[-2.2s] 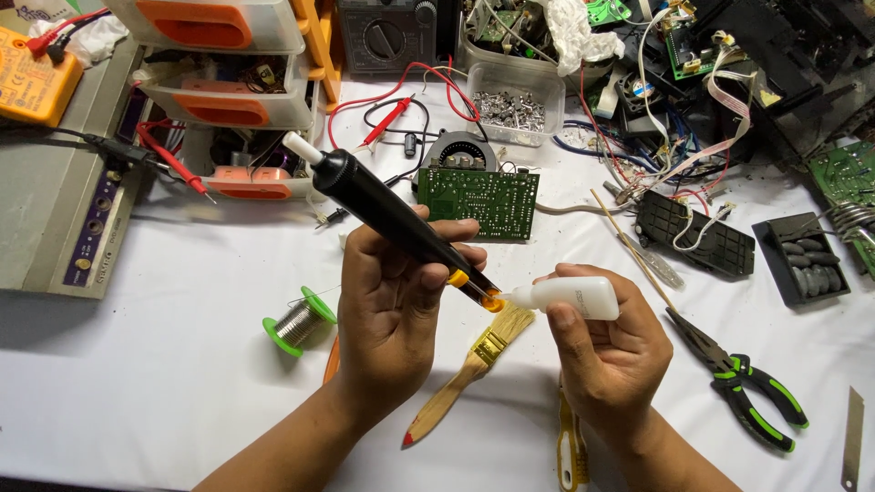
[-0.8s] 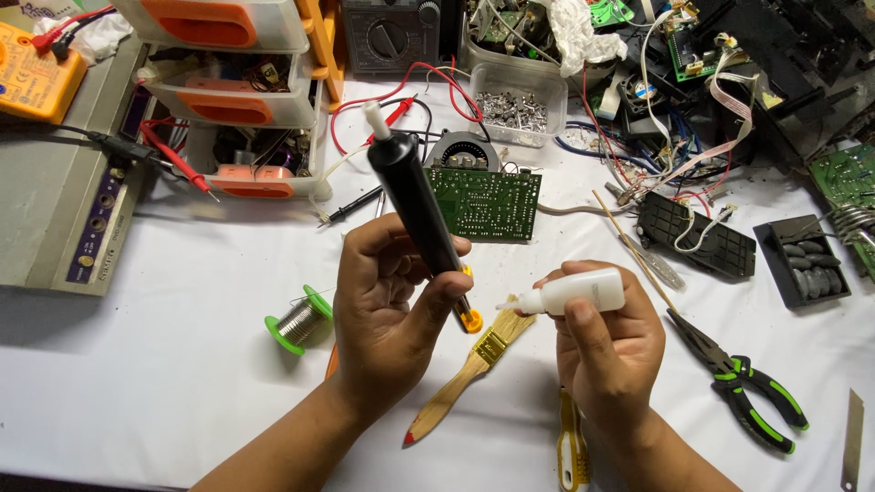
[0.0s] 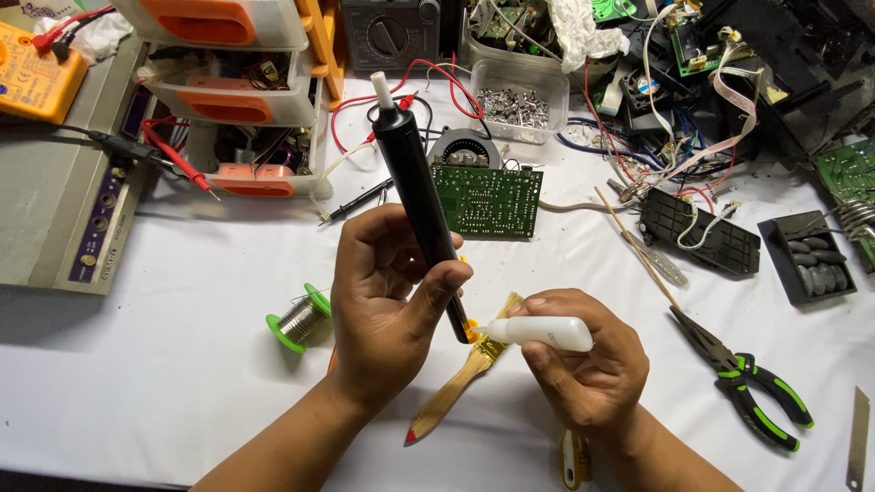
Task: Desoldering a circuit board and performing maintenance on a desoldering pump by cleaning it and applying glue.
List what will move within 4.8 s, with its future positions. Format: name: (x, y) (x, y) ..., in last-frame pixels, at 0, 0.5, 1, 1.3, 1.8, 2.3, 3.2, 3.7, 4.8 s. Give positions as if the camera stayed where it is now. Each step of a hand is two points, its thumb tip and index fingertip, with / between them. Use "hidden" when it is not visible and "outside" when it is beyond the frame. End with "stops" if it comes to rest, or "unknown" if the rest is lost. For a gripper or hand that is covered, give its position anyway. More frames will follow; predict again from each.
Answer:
black desoldering pump: (422, 209) (422, 208) (423, 207) (423, 208) (419, 206) (416, 206) (421, 207) (438, 235) (406, 244)
small white glue bottle: (541, 332) (538, 336) (536, 337) (543, 337) (570, 292) (580, 262) stops
left hand: (461, 270)/(419, 224) (459, 264)/(419, 220) (460, 262)/(417, 219) (458, 262)/(418, 217) (453, 262)/(417, 217) (442, 266)/(424, 218) (447, 264)/(418, 219) (460, 288)/(436, 242) (431, 299)/(426, 252)
right hand: (531, 346)/(538, 310) (527, 348)/(533, 314) (525, 348)/(529, 316) (531, 348)/(538, 316) (576, 303)/(566, 278) (598, 270)/(598, 246) (593, 270)/(603, 223) (594, 269)/(599, 222) (580, 278)/(593, 248)

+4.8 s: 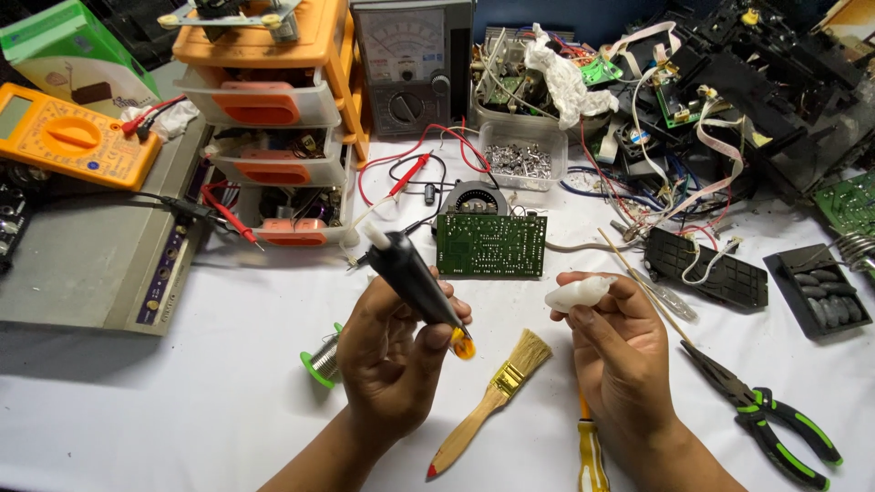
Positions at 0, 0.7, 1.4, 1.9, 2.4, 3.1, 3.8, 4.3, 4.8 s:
black desoldering pump: (417, 284) (423, 135) (430, 108) (482, 164) (476, 201) (475, 215) (482, 221) (482, 228) (481, 220)
small white glue bottle: (578, 292) (591, 282) (612, 229) (612, 265) (607, 277) (605, 281) stops
left hand: (438, 330)/(434, 291) (437, 188)/(447, 138) (448, 145)/(443, 94) (503, 201)/(519, 176) (528, 243)/(519, 213) (529, 259)/(516, 219) (532, 267)/(525, 223) (535, 268)/(532, 228) (525, 260)/(534, 222)
right hand: (579, 312)/(589, 284) (590, 300)/(597, 271) (611, 246)/(623, 223) (584, 273)/(589, 254) (568, 283)/(565, 257) (569, 288)/(563, 265) stops

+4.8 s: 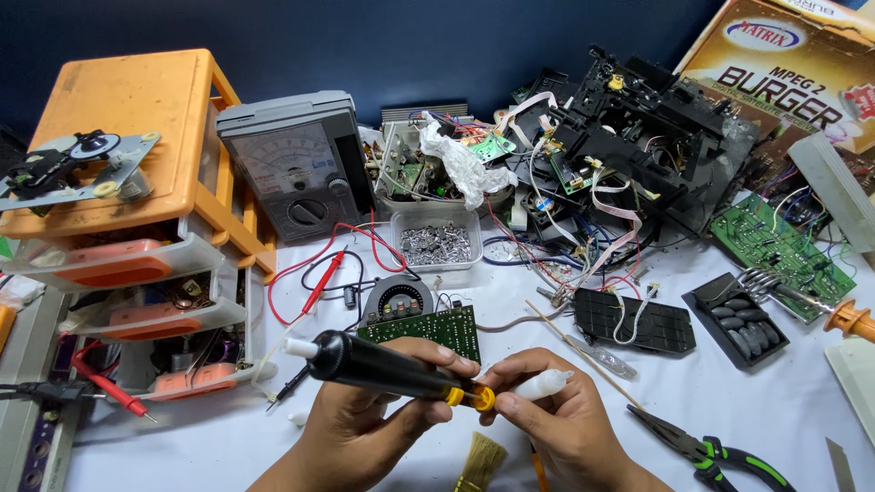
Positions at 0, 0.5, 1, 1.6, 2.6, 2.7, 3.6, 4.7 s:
black desoldering pump: (390, 372) (406, 333) (397, 338) (442, 437) (453, 449) (451, 450) (389, 342) (398, 354)
small white glue bottle: (540, 385) (530, 379) (514, 391) (518, 385) (527, 381) (526, 381) (524, 357) (532, 360)
left hand: (444, 409)/(447, 360) (434, 377)/(443, 347) (438, 382)/(447, 343) (459, 425)/(484, 392) (456, 437)/(499, 405) (458, 431)/(497, 402) (428, 377)/(427, 312) (439, 390)/(446, 339)
right hand: (501, 401)/(495, 374) (495, 393)/(490, 366) (480, 404)/(476, 376) (481, 396)/(481, 358) (487, 386)/(484, 354) (487, 388)/(483, 355) (529, 376)/(522, 343) (535, 373)/(527, 340)

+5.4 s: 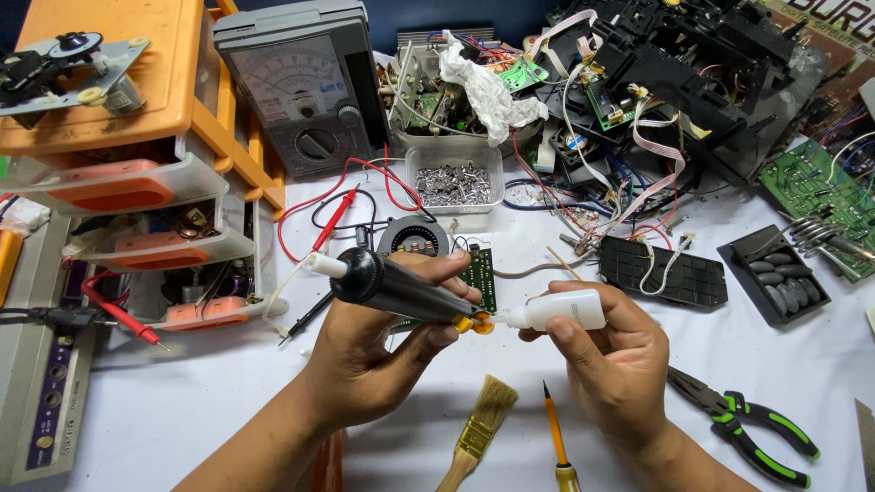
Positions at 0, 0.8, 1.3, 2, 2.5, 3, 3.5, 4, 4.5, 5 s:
black desoldering pump: (402, 294) (405, 299) (406, 301) (410, 303) (416, 281) (414, 257) (410, 246) stops
small white glue bottle: (558, 312) (558, 314) (558, 316) (559, 316) (564, 319) (543, 342) (537, 349) (532, 354) (531, 357) (539, 353)
left hand: (448, 330)/(461, 271) (452, 334)/(464, 279) (453, 334)/(462, 270) (456, 335)/(465, 273) (458, 329)/(459, 279) (462, 319)/(445, 259) (461, 315)/(438, 254) stops
right hand: (555, 323)/(554, 292) (553, 326)/(554, 294) (554, 328)/(555, 295) (553, 329)/(555, 297) (562, 333)/(563, 296) (535, 358)/(543, 319) (524, 364)/(533, 330) (519, 368)/(528, 335) (517, 368)/(527, 342) (527, 366)/(535, 336)

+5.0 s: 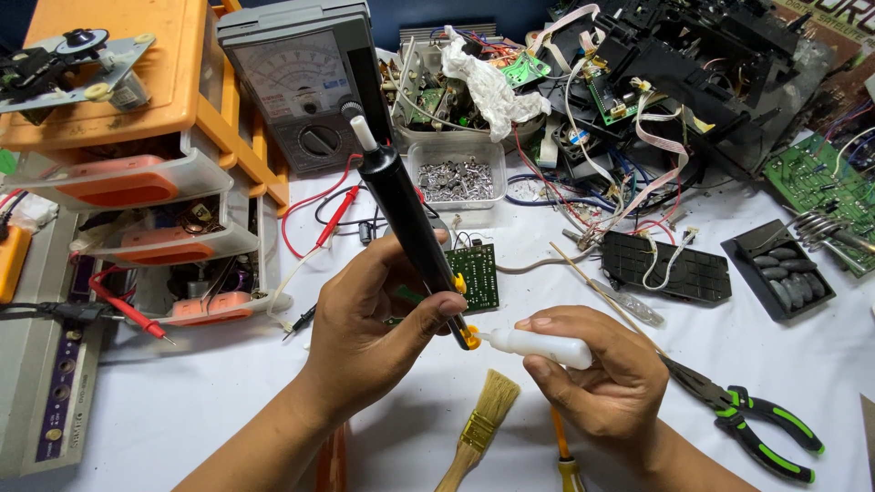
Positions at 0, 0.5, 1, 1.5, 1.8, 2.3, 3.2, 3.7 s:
black desoldering pump: (413, 232) (411, 233) (415, 237) (414, 235) (416, 237) (415, 234) (396, 237) (391, 245)
small white glue bottle: (541, 346) (543, 344) (569, 313) (576, 304) (568, 300) (539, 294) (513, 310) (514, 317)
left hand: (461, 301)/(442, 243) (461, 300)/(442, 241) (456, 295)/(443, 242) (456, 295)/(443, 241) (457, 295)/(445, 242) (438, 283)/(436, 215) (413, 288)/(427, 223) (412, 298)/(427, 228)
right hand: (529, 358)/(538, 328) (532, 357)/(540, 327) (571, 326)/(569, 295) (581, 315)/(577, 286) (572, 314)/(569, 285) (553, 306)/(559, 283) (506, 331)/(504, 292) (500, 338)/(501, 303)

